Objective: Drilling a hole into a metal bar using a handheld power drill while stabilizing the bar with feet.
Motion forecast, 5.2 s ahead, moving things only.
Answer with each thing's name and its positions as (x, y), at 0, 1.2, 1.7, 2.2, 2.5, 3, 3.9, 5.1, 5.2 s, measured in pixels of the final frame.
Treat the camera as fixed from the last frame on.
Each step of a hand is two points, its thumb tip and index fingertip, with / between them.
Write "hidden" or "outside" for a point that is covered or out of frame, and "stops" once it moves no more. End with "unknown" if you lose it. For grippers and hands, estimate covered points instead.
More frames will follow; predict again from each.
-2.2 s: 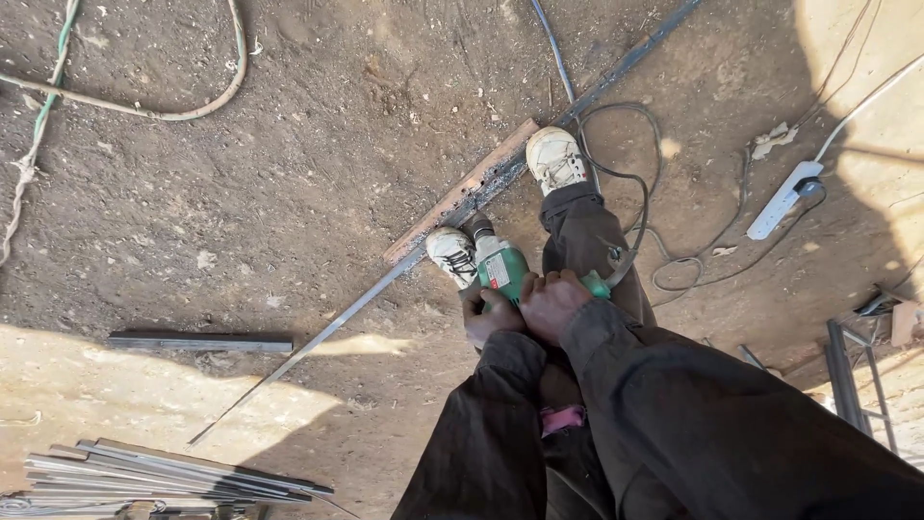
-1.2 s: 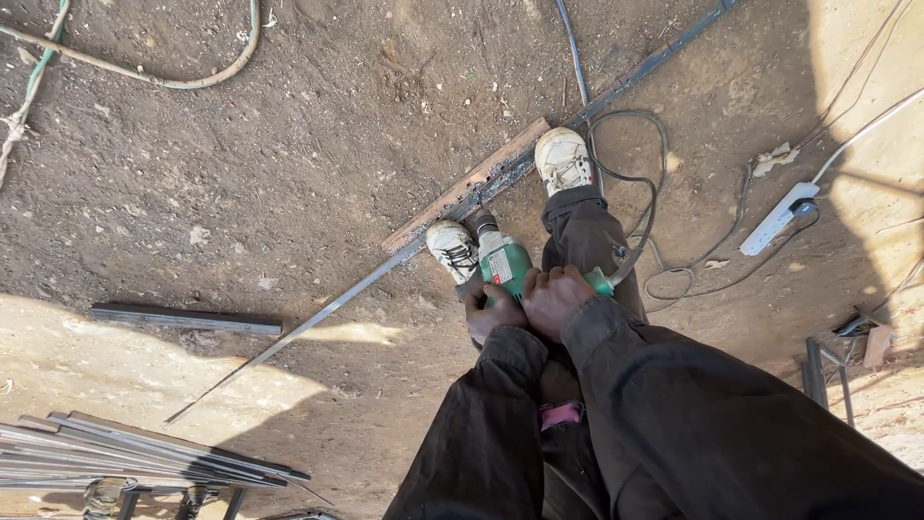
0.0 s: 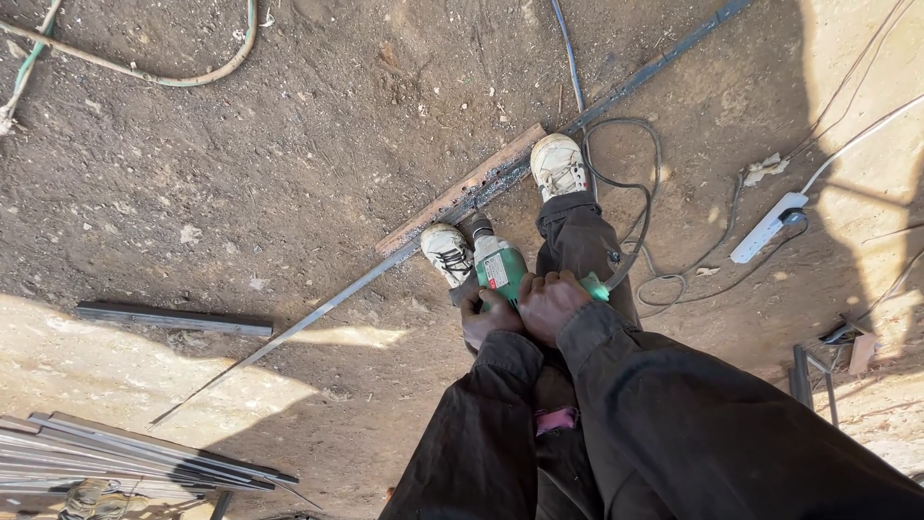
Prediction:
green power drill: (500, 266) (497, 265) (497, 265) (497, 266) (498, 265) (497, 266) (492, 273) (486, 283) (485, 283)
left hand: (480, 294)/(481, 295) (474, 287)/(481, 293) (473, 288)/(481, 292) (470, 288)/(478, 294) (472, 287)/(480, 295) (470, 286)/(478, 292) (450, 308)/(474, 304) (485, 304)/(483, 296) (484, 304)/(481, 296)
right hand: (527, 300)/(536, 285) (528, 298)/(537, 294) (528, 297)/(536, 295) (529, 297)/(535, 295) (528, 297)/(535, 293) (529, 298)/(534, 291) (525, 299)/(529, 281) (531, 327)/(532, 291) (529, 324)/(528, 289)

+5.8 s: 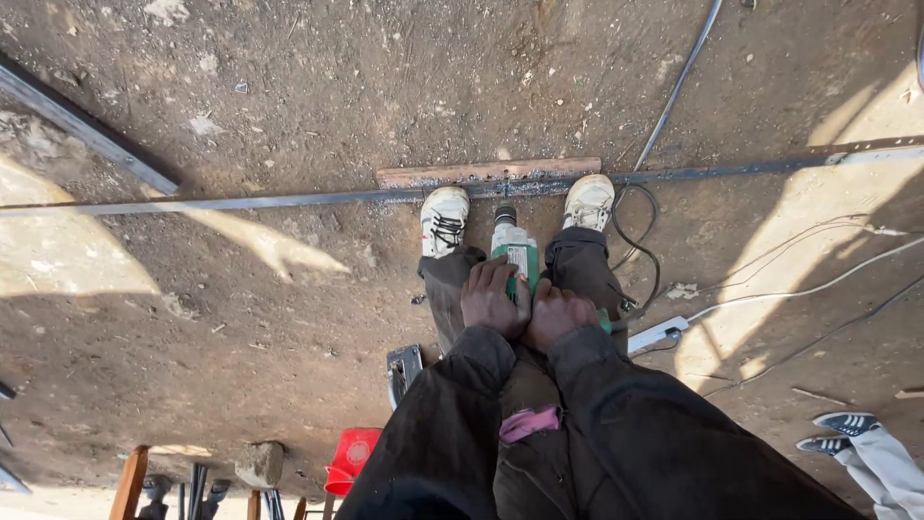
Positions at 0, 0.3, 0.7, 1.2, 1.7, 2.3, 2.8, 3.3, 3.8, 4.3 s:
left hand: (520, 277)/(516, 272) (522, 277)/(519, 272) (522, 279)/(520, 273) (526, 276)/(523, 270) (527, 276)/(525, 271) (526, 274)/(525, 269) (527, 272)/(527, 267) (527, 272)/(526, 268) (526, 272)/(527, 267) (503, 269)/(499, 265)
right hand: (538, 315)/(545, 281) (541, 317)/(547, 283) (541, 314)/(548, 281) (540, 312)/(550, 279) (542, 314)/(552, 281) (542, 313)/(553, 278) (540, 312)/(555, 275) (539, 316)/(558, 275) (538, 316)/(556, 275) (550, 301)/(557, 273)

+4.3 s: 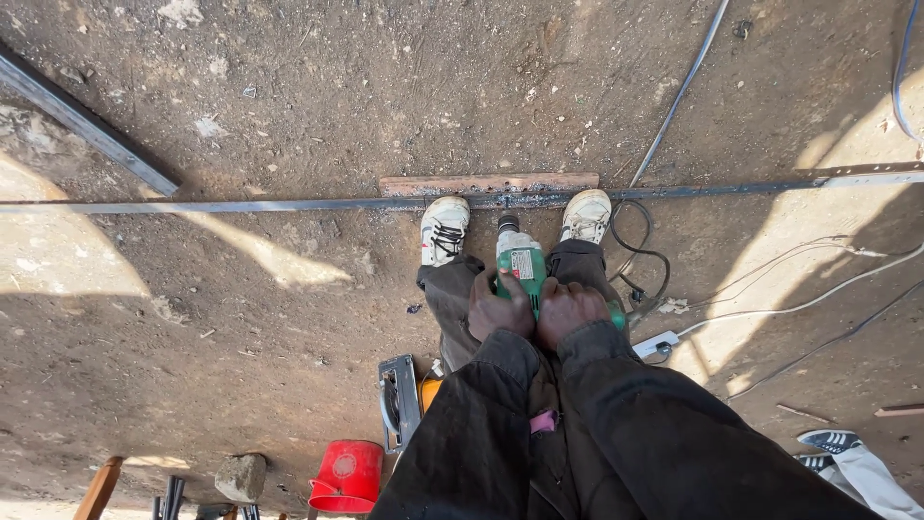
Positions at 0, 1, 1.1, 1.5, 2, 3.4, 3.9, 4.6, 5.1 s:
right hand: (545, 307)/(553, 279) (568, 307)/(572, 288) (568, 309)/(572, 291) (563, 302)/(576, 298) (562, 297)/(576, 298) (563, 296)/(569, 299) stops

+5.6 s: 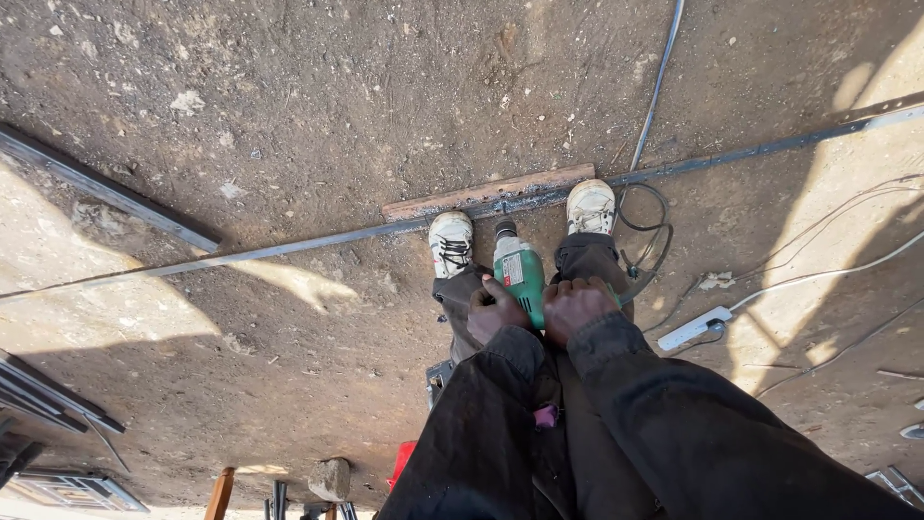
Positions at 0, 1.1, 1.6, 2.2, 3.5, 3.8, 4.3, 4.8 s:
left hand: (481, 279)/(498, 294) (552, 277)/(512, 286) (552, 290)/(510, 293) (536, 275)/(496, 284) (539, 274)/(496, 281) (538, 274)/(494, 281) (506, 284)/(481, 286) (532, 286)/(488, 283)
right hand: (550, 301)/(559, 303) (556, 310)/(565, 294) (566, 327)/(566, 299) (550, 329)/(552, 294) (547, 329)/(552, 295) (547, 327)/(552, 295) (550, 321)/(548, 295) (554, 326)/(552, 301)

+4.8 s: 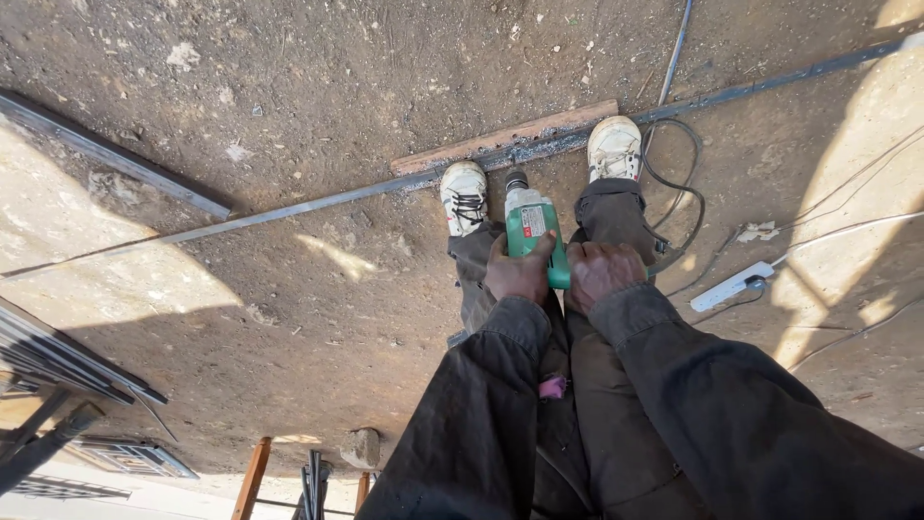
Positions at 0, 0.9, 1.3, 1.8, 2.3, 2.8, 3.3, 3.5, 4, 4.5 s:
green power drill: (531, 224) (531, 223) (530, 223) (528, 225) (532, 229) (531, 233) (536, 218) (551, 202) (527, 226) (526, 227)
left hand: (552, 231)/(505, 235) (550, 234)/(500, 238) (550, 232)/(500, 236) (506, 230)/(503, 234) (496, 245)/(501, 251) (497, 249)/(503, 253) (562, 235)/(522, 230) (580, 231)/(515, 207) (554, 243)/(500, 244) (546, 244)/(514, 251)
right hand: (578, 276)/(574, 250) (569, 284)/(571, 253) (566, 286)/(570, 251) (566, 275)/(568, 251) (573, 267)/(579, 264) (570, 271)/(577, 268) (567, 283)/(578, 261) (570, 274)/(587, 253) (561, 291)/(569, 271) (556, 295)/(567, 270)

